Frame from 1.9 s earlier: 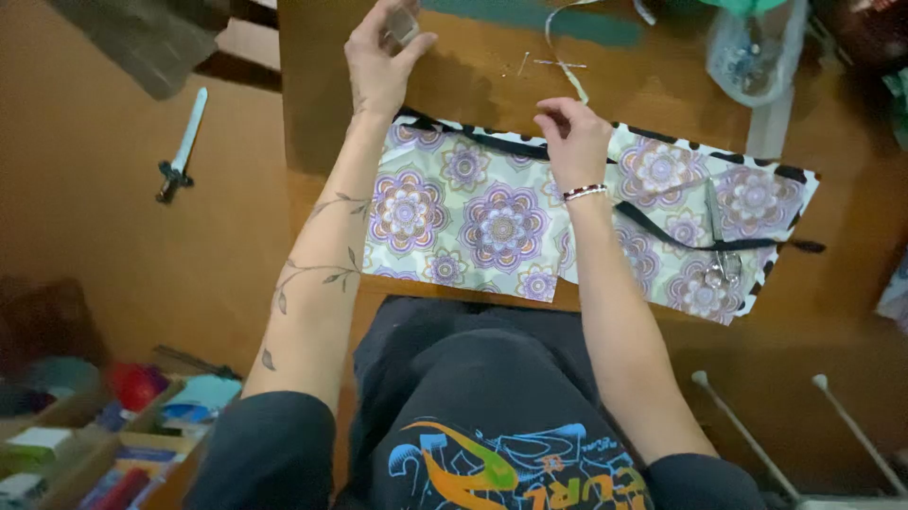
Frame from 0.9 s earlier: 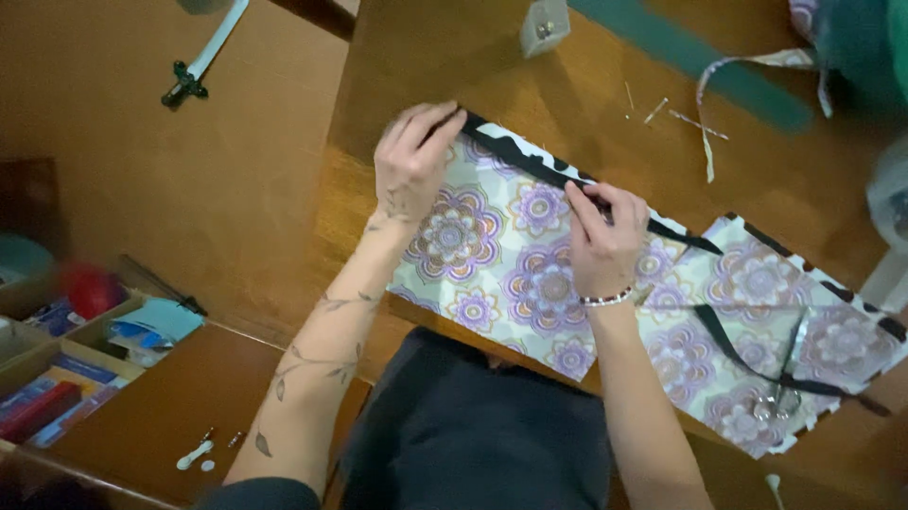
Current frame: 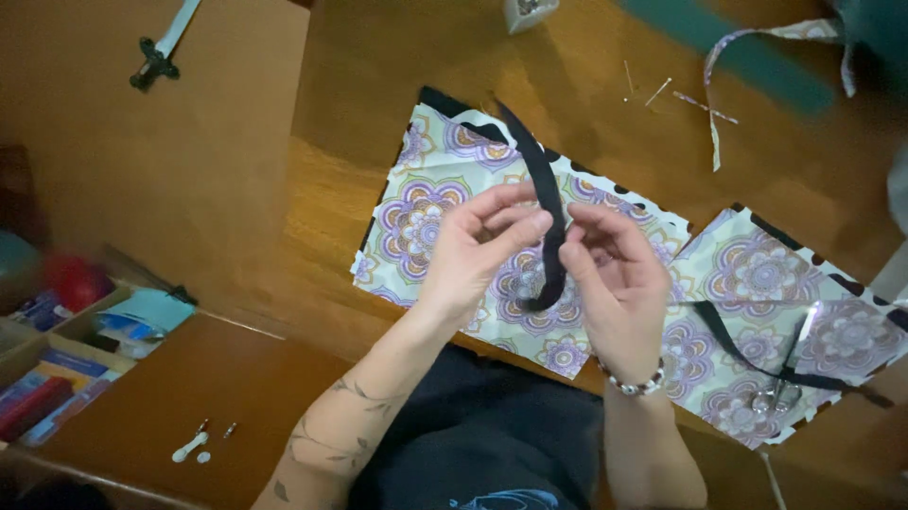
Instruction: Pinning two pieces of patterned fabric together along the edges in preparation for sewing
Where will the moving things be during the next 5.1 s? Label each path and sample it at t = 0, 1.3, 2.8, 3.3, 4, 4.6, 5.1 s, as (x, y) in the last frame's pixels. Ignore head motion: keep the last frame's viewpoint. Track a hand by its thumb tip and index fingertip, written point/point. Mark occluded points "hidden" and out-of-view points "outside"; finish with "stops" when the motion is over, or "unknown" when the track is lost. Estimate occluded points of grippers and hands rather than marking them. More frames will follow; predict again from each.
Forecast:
black zipper strip: (549, 205) (504, 131) (718, 281) (549, 273) (649, 430) (715, 358) (640, 248)
purple floral fabric piece: (504, 248) (508, 250) (438, 265) (472, 276) (505, 351) (470, 335) (512, 247)
left hand: (548, 221)/(543, 185) (448, 143)/(422, 102) (323, 323)/(400, 273) (462, 338)/(434, 331) (602, 376)/(605, 360) (476, 321)/(465, 335) (434, 164)/(419, 170)
right hand: (565, 239)/(576, 202) (522, 132)/(520, 128) (731, 277)/(720, 273) (543, 306)/(539, 303) (658, 399)/(653, 414) (677, 450)/(666, 463) (655, 256)/(654, 252)

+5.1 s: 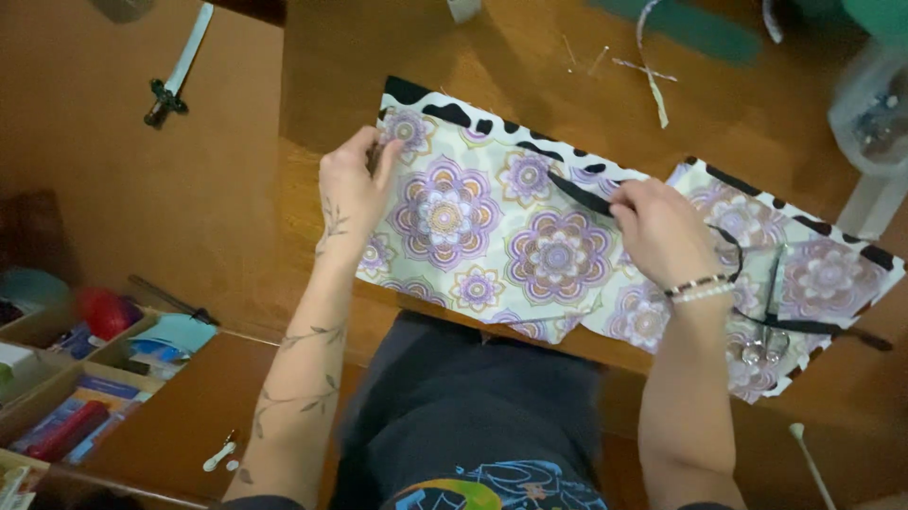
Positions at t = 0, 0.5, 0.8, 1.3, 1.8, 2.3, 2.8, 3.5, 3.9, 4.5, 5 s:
black zipper strip: (603, 207) (574, 153) (570, 145) (562, 141) (555, 131) (557, 131) (564, 131) (556, 129) (546, 124) stops
purple floral fabric piece: (497, 229) (485, 229) (467, 219) (471, 217) (472, 220) (463, 212) (468, 203) (459, 198) (448, 193) stops
left hand: (400, 144)/(388, 152) (408, 170)/(402, 129) (437, 144)/(407, 96) (452, 143)/(428, 94) (412, 132)/(384, 91) (408, 125)/(411, 122) (407, 85)/(394, 75) (395, 81)/(379, 75) (385, 106)/(389, 94) (397, 117)/(409, 91) (402, 118)/(410, 83)
right hand: (613, 209)/(614, 207) (466, 118)/(469, 112) (468, 112)/(469, 108) (466, 107)/(470, 98) (477, 101)/(450, 105) (473, 103)/(448, 104) (454, 110)/(454, 102) (453, 101)/(461, 98) (446, 102)/(454, 98) stops

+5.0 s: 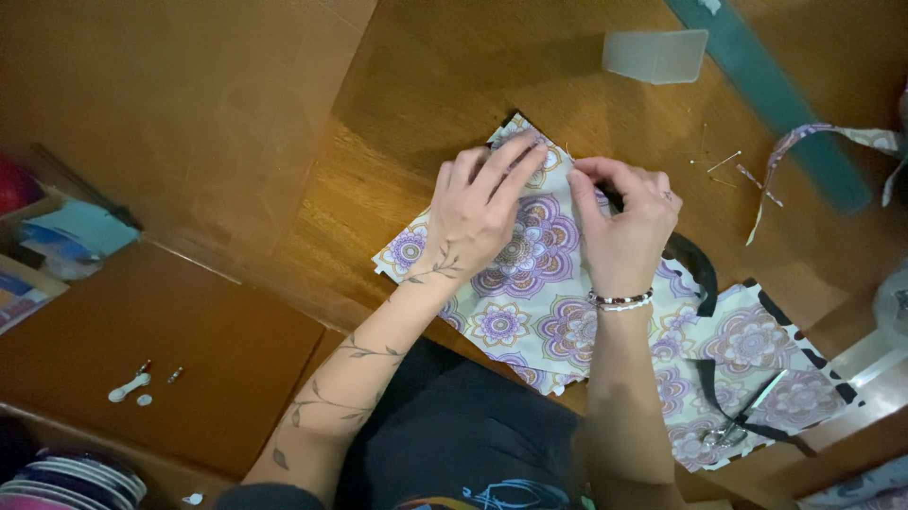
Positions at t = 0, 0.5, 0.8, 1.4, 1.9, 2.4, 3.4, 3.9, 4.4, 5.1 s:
black zipper strip: (680, 246) (680, 245) (680, 245) (682, 245) (685, 246) (688, 245) (683, 236) stops
right hand: (571, 171)/(576, 166) (570, 171)/(577, 167) (572, 172)/(576, 168) (572, 169)/(578, 166) (571, 170)/(581, 166) (579, 172)/(584, 167) (561, 175)/(564, 161) (552, 174)/(552, 156) stops

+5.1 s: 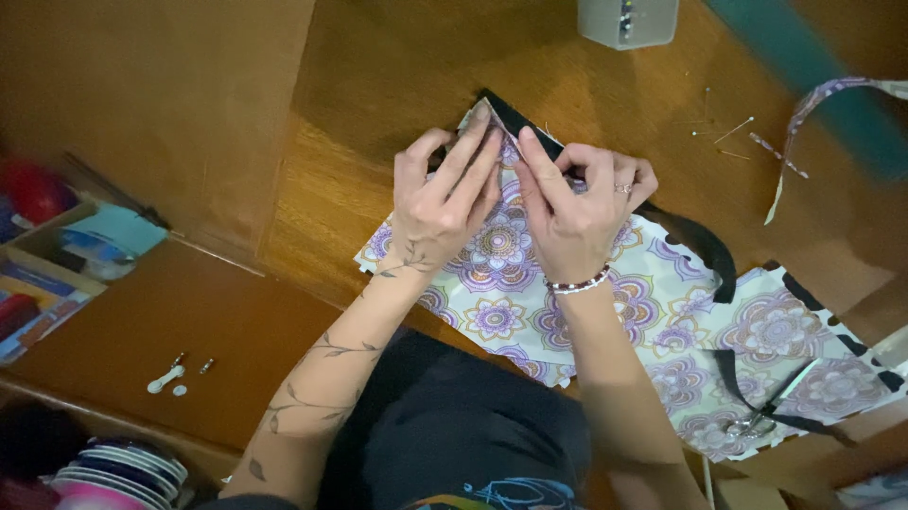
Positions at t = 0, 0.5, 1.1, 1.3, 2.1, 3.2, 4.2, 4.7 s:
sewing pin: (707, 103) (707, 103) (707, 103) (707, 103) hidden (506, 126) stops
left hand: (492, 160)/(503, 132) (486, 164)/(501, 121) (480, 159)/(496, 117) (483, 158)/(495, 116) (478, 161)/(497, 117) (485, 168)/(492, 116) (493, 168)/(490, 116) (476, 164)/(470, 137)
right hand: (525, 155)/(524, 135) (530, 156)/(550, 133) (556, 153)/(554, 154) (554, 153)/(552, 155) (687, 96)/(724, 77) (515, 131)/(517, 134) stops

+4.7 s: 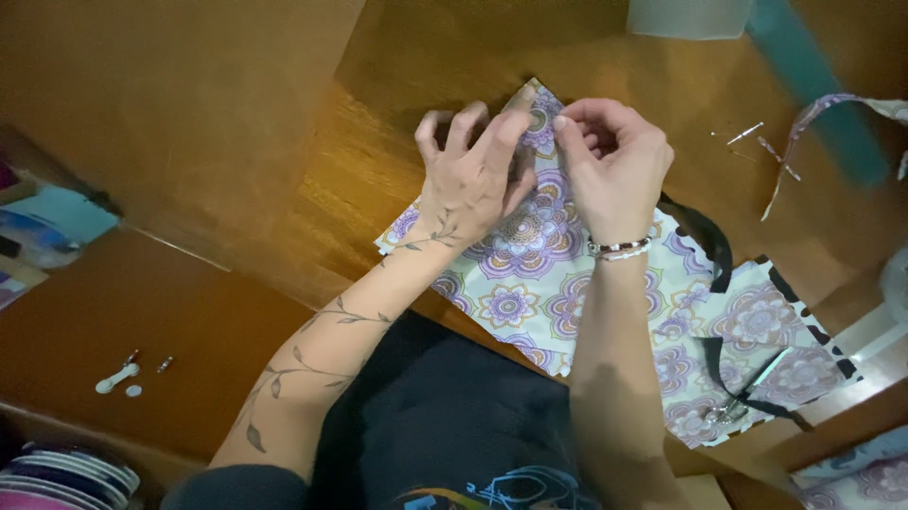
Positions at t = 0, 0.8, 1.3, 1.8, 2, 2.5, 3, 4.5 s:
black zipper strip: (681, 213) (681, 213) (681, 213) (681, 213) (681, 213) (685, 223) (672, 234) (629, 223)
purple floral fabric piece: (550, 255) (546, 257) (550, 261) (581, 261) (596, 262) (600, 275) (577, 283) (569, 280)
sewing pin: (553, 118) (539, 114) (535, 114) hidden hidden hidden hidden hidden
left hand: (521, 148)/(526, 119) (515, 157)/(511, 111) (520, 161)/(519, 115) (575, 187)/(591, 151) (593, 206)/(612, 143) (608, 215)/(627, 161) (637, 212)/(642, 207) (584, 199)/(592, 161)
right hand: (563, 118)/(558, 120) (552, 117)/(549, 116) (546, 104)/(591, 111) (701, 247)/(710, 259) (728, 256)/(740, 255) (709, 244)/(711, 236) (716, 256)/(717, 248) (639, 242)/(639, 236)

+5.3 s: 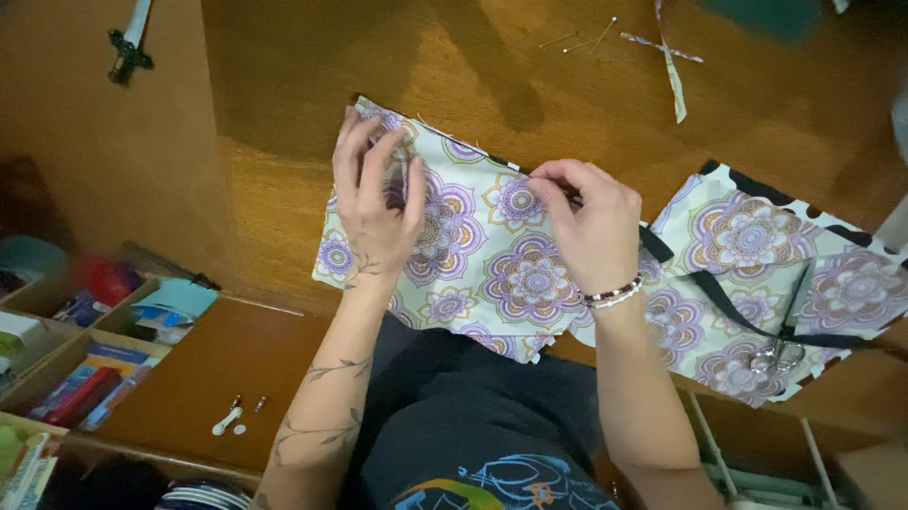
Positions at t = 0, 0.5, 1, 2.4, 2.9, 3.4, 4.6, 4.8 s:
black zipper strip: (519, 169) (657, 247) (658, 238) (553, 204) stops
sewing pin: (609, 62) (609, 62) (609, 62) hidden (566, 115) (609, 153) (479, 168) (482, 168)
left hand: (420, 156)/(401, 129) (433, 153)/(397, 113) (474, 153)/(383, 105) (496, 157)/(384, 102) (496, 154)/(384, 102) (497, 153)/(386, 100) (490, 155)/(386, 104) (494, 177)/(411, 117)
right hand: (531, 177)/(531, 179) (530, 178)/(543, 186) (528, 182)/(544, 191) (608, 71)/(622, 41) (579, 115)/(570, 113) (624, 158)/(611, 146) (492, 167)/(485, 163) (492, 176)/(485, 168)

